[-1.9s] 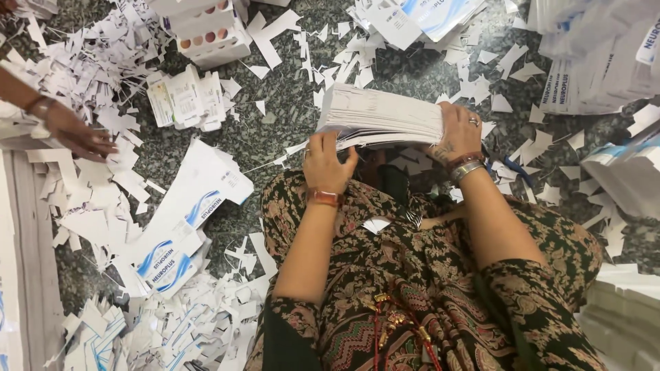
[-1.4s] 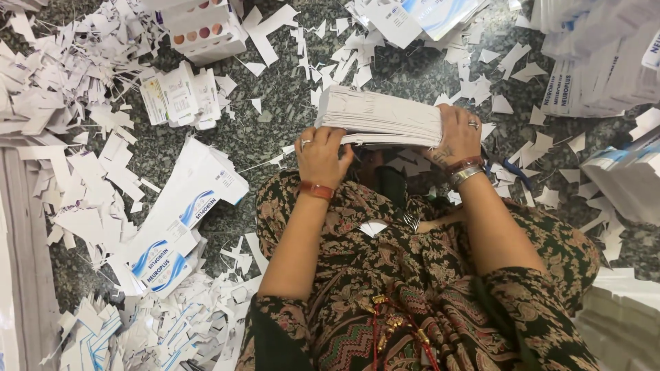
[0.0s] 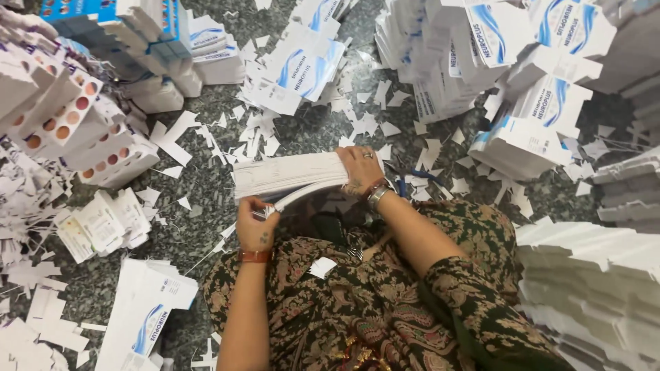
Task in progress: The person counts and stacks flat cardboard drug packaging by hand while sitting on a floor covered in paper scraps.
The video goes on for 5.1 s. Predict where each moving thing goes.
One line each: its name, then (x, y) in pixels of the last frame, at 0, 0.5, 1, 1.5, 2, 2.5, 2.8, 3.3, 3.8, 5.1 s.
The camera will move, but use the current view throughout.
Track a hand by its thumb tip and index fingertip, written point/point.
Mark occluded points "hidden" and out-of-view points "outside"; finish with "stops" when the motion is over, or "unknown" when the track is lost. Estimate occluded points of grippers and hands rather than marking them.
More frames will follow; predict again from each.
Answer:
stack of flat white cardboard cartons: (294, 175) (293, 179) (292, 180) (290, 180) (292, 186) (291, 183) (288, 178) (290, 181) (297, 185) (298, 188)
left hand: (276, 212)/(264, 205) (275, 222)/(269, 207) (280, 223)/(273, 220) (283, 237)/(270, 213) (277, 226)/(257, 218) (269, 215)/(253, 213) (263, 215)/(265, 218) (272, 260)/(271, 210) (271, 204)/(267, 212) (248, 215)/(255, 219)
right hand: (341, 185)/(339, 149) (340, 188)/(337, 150) (333, 187)/(337, 149) (337, 186)/(337, 150) (339, 191)/(337, 153) (344, 191)/(337, 156) (341, 191)/(336, 154) (333, 190)/(338, 152) (341, 193)/(346, 158) (336, 195)/(343, 164)

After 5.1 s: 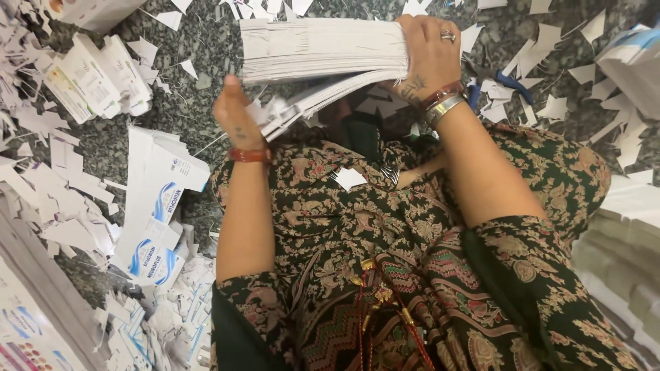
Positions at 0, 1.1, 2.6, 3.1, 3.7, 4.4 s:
left hand: (249, 82)/(259, 89) (304, 119)/(304, 109) (301, 140)/(295, 118) (295, 104)/(290, 95) (296, 97)/(264, 86) (284, 107)/(250, 115)
right hand: (377, 77)/(402, 25) (379, 76)/(412, 15) (381, 76)/(416, 2) (385, 74)/(409, 8) (375, 80)/(406, 13) (396, 72)/(413, 12)

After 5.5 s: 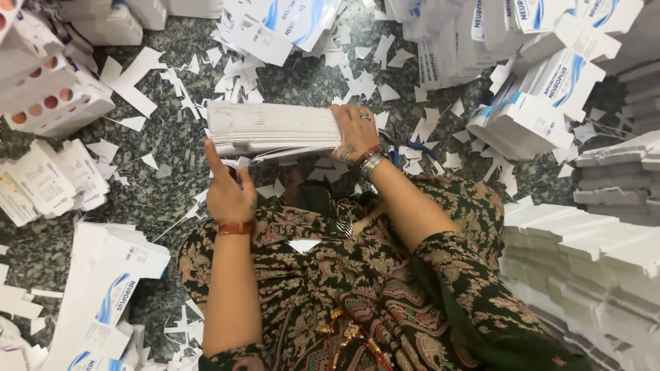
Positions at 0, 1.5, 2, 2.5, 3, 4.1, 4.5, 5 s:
left hand: (240, 171)/(200, 143) (263, 167)/(213, 142) (252, 166)/(233, 158) (254, 175)/(261, 165) (264, 189)/(267, 176) (231, 166)/(210, 160) (263, 150)/(215, 140) (256, 141)/(202, 140)
right hand: (316, 150)/(332, 106) (331, 146)/(332, 103) (325, 149)/(336, 107) (323, 148)/(335, 106) (325, 150)/(335, 105) (331, 147)/(334, 106) stops

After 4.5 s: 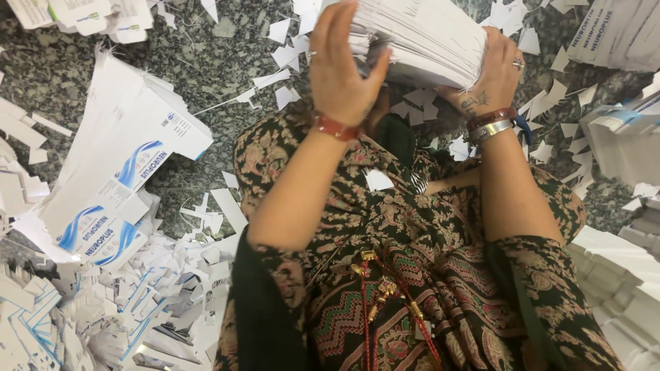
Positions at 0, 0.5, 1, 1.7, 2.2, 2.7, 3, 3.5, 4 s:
stack of flat white cardboard cartons: (412, 43) (410, 37) (414, 33) (418, 26) (409, 33) (415, 47) (412, 54) (421, 50) (446, 68)
left hand: (392, 51)/(353, 5) (381, 35)/outside (373, 43)/(336, 1) (373, 56)/(353, 48) (349, 53)/(340, 44) (351, 73)/outside (364, 76)/outside (367, 93)/outside (367, 83)/(363, 4)
right hand: (442, 90)/(485, 34) (437, 91)/(483, 34) (440, 92)/(487, 33) (444, 92)/(495, 35) (440, 98)/(489, 46) (436, 102)/(487, 53) (444, 107)/(480, 55) (448, 100)/(507, 24) (370, 115)/(424, 22)

